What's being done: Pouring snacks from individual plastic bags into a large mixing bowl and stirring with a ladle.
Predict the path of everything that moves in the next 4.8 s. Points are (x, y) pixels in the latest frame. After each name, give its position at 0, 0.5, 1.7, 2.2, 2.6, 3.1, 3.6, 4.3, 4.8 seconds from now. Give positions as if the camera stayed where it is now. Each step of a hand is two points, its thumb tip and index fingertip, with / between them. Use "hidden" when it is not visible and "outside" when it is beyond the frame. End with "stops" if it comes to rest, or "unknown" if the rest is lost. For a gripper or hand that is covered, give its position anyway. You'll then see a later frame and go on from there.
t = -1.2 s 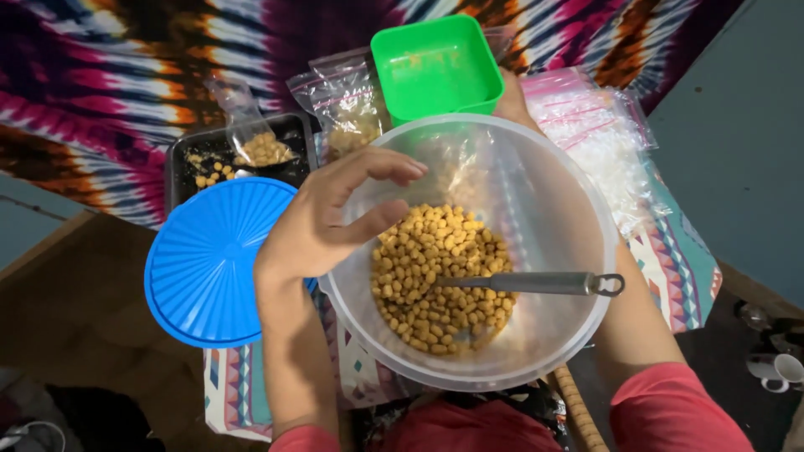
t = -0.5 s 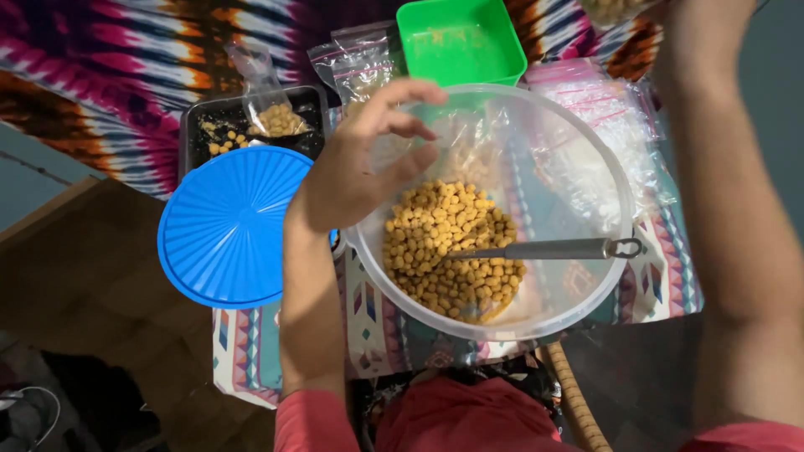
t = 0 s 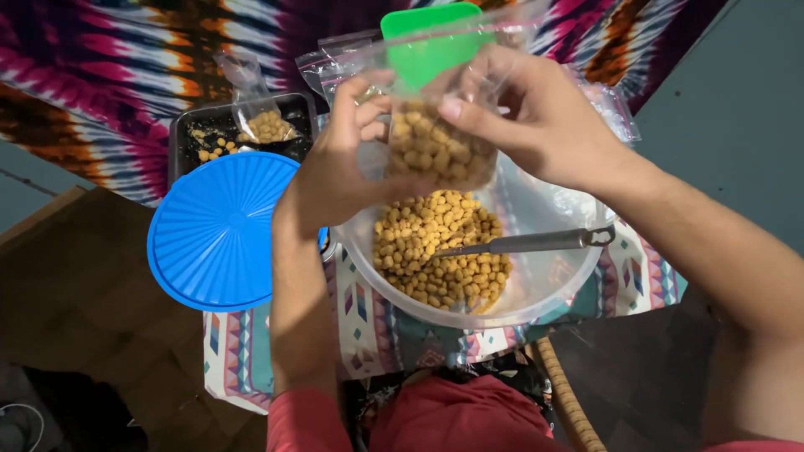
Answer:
clear zip bag of yellow snacks: (442, 119) (432, 135) (451, 220) (442, 225) (431, 219) (449, 212) (420, 214) (438, 223) (435, 206)
left hand: (430, 193)/(394, 76) (421, 167)/(407, 81) (433, 170)/(449, 126) (430, 169)/(434, 151) (428, 166)/(433, 156) (423, 155)/(426, 148) (421, 155)/(425, 149) (433, 173)/(431, 165) (421, 160)/(422, 152)
right hand: (446, 108)/(460, 111) (502, 55)/(506, 61) (441, 151)/(466, 192) (434, 172)/(464, 211) (438, 178)/(471, 211) (442, 172)/(476, 211) (433, 179)/(440, 204) (444, 198)/(462, 211) (454, 162)/(485, 173)

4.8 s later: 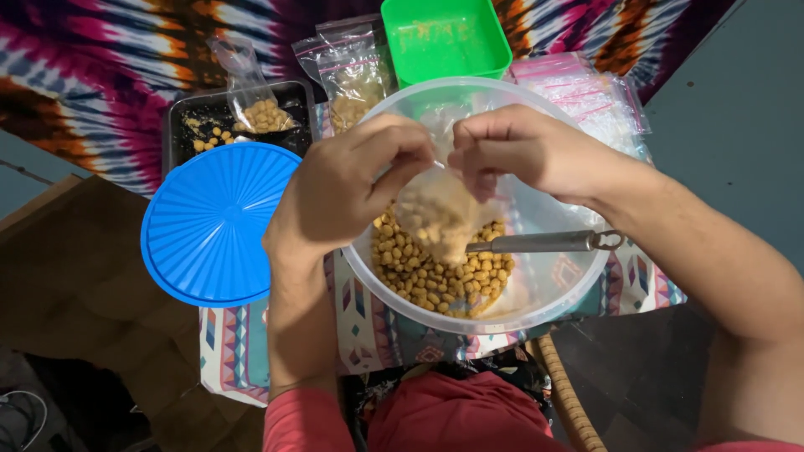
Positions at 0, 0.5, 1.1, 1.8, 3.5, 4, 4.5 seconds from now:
clear zip bag of yellow snacks: (438, 210) (444, 208) (437, 214) (440, 209) (294, 40) (297, 53) (319, 91)
left hand: (424, 161)/(425, 152) (424, 167)/(428, 158) (422, 162)/(433, 141) (431, 181)/(433, 171) (255, 85)/(305, 42) (199, 90)/(284, 45) (246, 67)/(298, 53)
right hand: (458, 162)/(491, 175) (449, 165)/(450, 201) (445, 149)/(445, 193) (473, 135)/(467, 163) outside (554, 150)/(513, 95) (511, 171)/(478, 131)

